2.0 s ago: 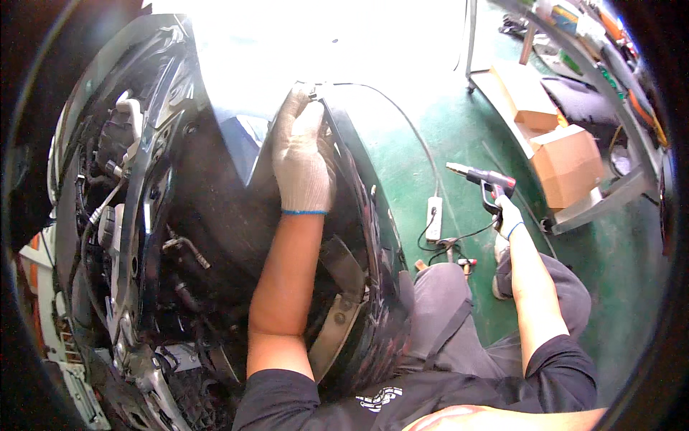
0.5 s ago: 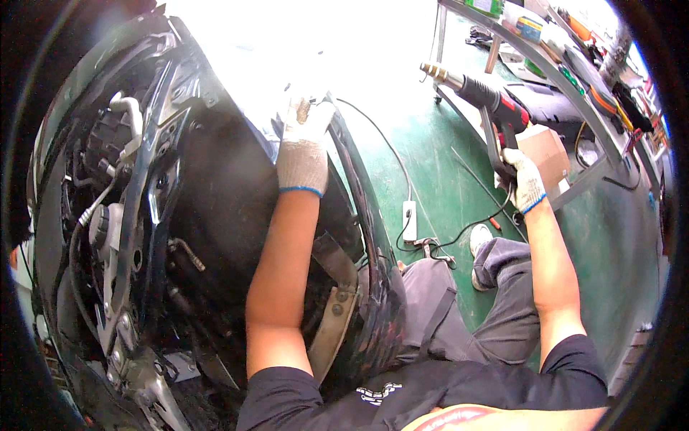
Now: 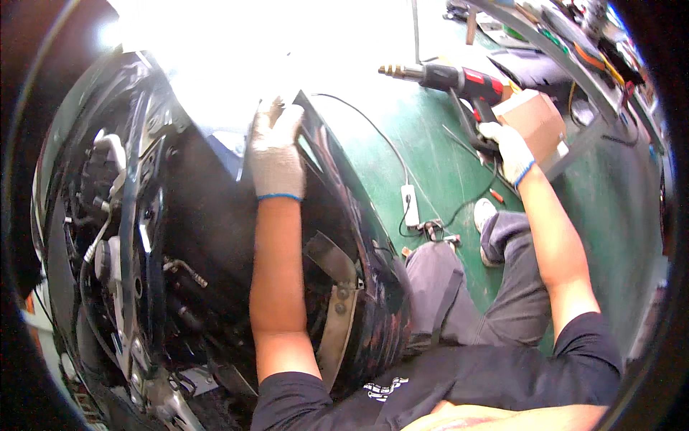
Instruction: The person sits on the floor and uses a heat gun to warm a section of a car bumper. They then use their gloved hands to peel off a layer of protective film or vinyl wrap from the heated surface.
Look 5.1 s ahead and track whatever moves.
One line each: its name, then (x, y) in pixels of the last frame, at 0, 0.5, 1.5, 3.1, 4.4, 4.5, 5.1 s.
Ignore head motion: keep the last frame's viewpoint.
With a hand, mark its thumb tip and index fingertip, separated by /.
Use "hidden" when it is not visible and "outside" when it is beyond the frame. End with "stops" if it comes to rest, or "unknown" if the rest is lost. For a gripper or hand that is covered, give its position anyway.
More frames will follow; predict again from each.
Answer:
red and black heat gun: (465, 84) (470, 192) (462, 195) stops
glossy black car bumper: (371, 253) (368, 233) (370, 249) (377, 258) (382, 250) (379, 247) (379, 255)
left hand: (295, 109)/(282, 94) (292, 108)/(280, 91) (302, 116)/(287, 93) (286, 100)/(309, 93) (296, 98)/(313, 93) (290, 98)/(306, 93) (285, 94)/(316, 94)
right hand: (483, 126)/(479, 131) (465, 192)/(461, 196) (304, 111)/(298, 115) (304, 124)/(308, 118) (358, 141)/(345, 114) (342, 133)/(337, 126) (314, 146)/(319, 106)

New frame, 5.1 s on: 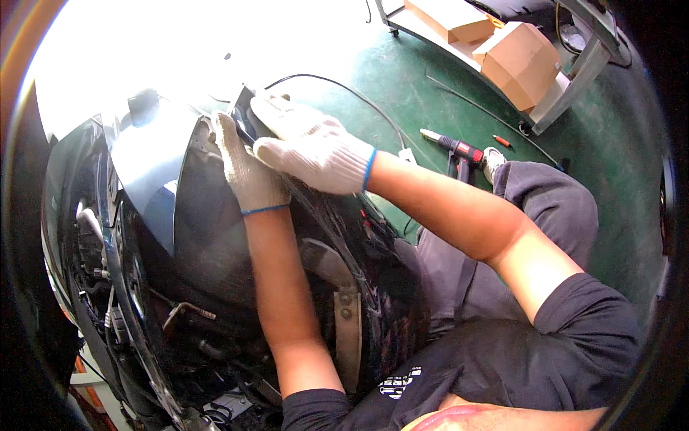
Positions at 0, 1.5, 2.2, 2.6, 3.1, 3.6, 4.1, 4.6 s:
glossy black car bumper: (371, 259) (362, 255) (364, 255) (340, 244) (356, 238) (357, 240) (361, 225) (369, 232)
left hand: (216, 114)/(260, 94) (216, 112)/(264, 93) (215, 118)/(259, 92) (204, 141)/(210, 124) (210, 122)/(242, 100) (201, 133)/(247, 101) (211, 131)/(253, 96) (269, 111)/(257, 96)
right hand: (265, 160)/(265, 107) (396, 202)/(396, 175) (469, 170)/(469, 168) (474, 152)/(470, 153) outside outside outside outside

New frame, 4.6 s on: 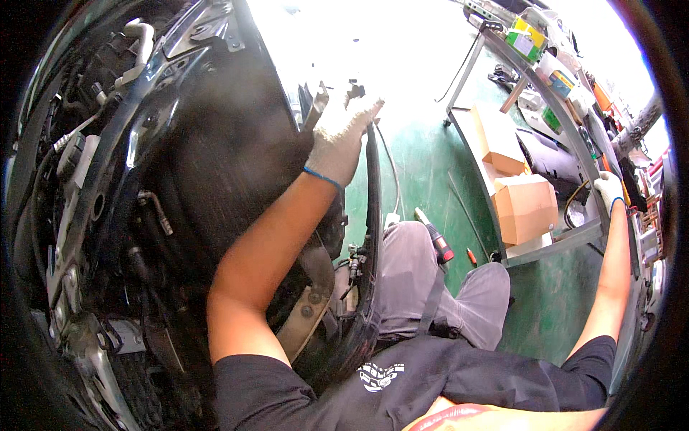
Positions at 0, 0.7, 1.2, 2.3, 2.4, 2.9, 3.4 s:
glossy black car bumper: (371, 253) (374, 250) (374, 250) (374, 242) (373, 239) (376, 235) (378, 230)
left hand: (372, 108)/(371, 90) (374, 119)/(386, 104) (379, 113)/(381, 106) (370, 112)/(366, 95) (362, 107)/(363, 91) stops
right hand: (597, 183)/(595, 173) (597, 182)/(596, 176) (597, 180)/(597, 176) (596, 178)/(598, 178) (594, 178)/(595, 178) (594, 180)/(596, 178) (583, 139)/(588, 127)

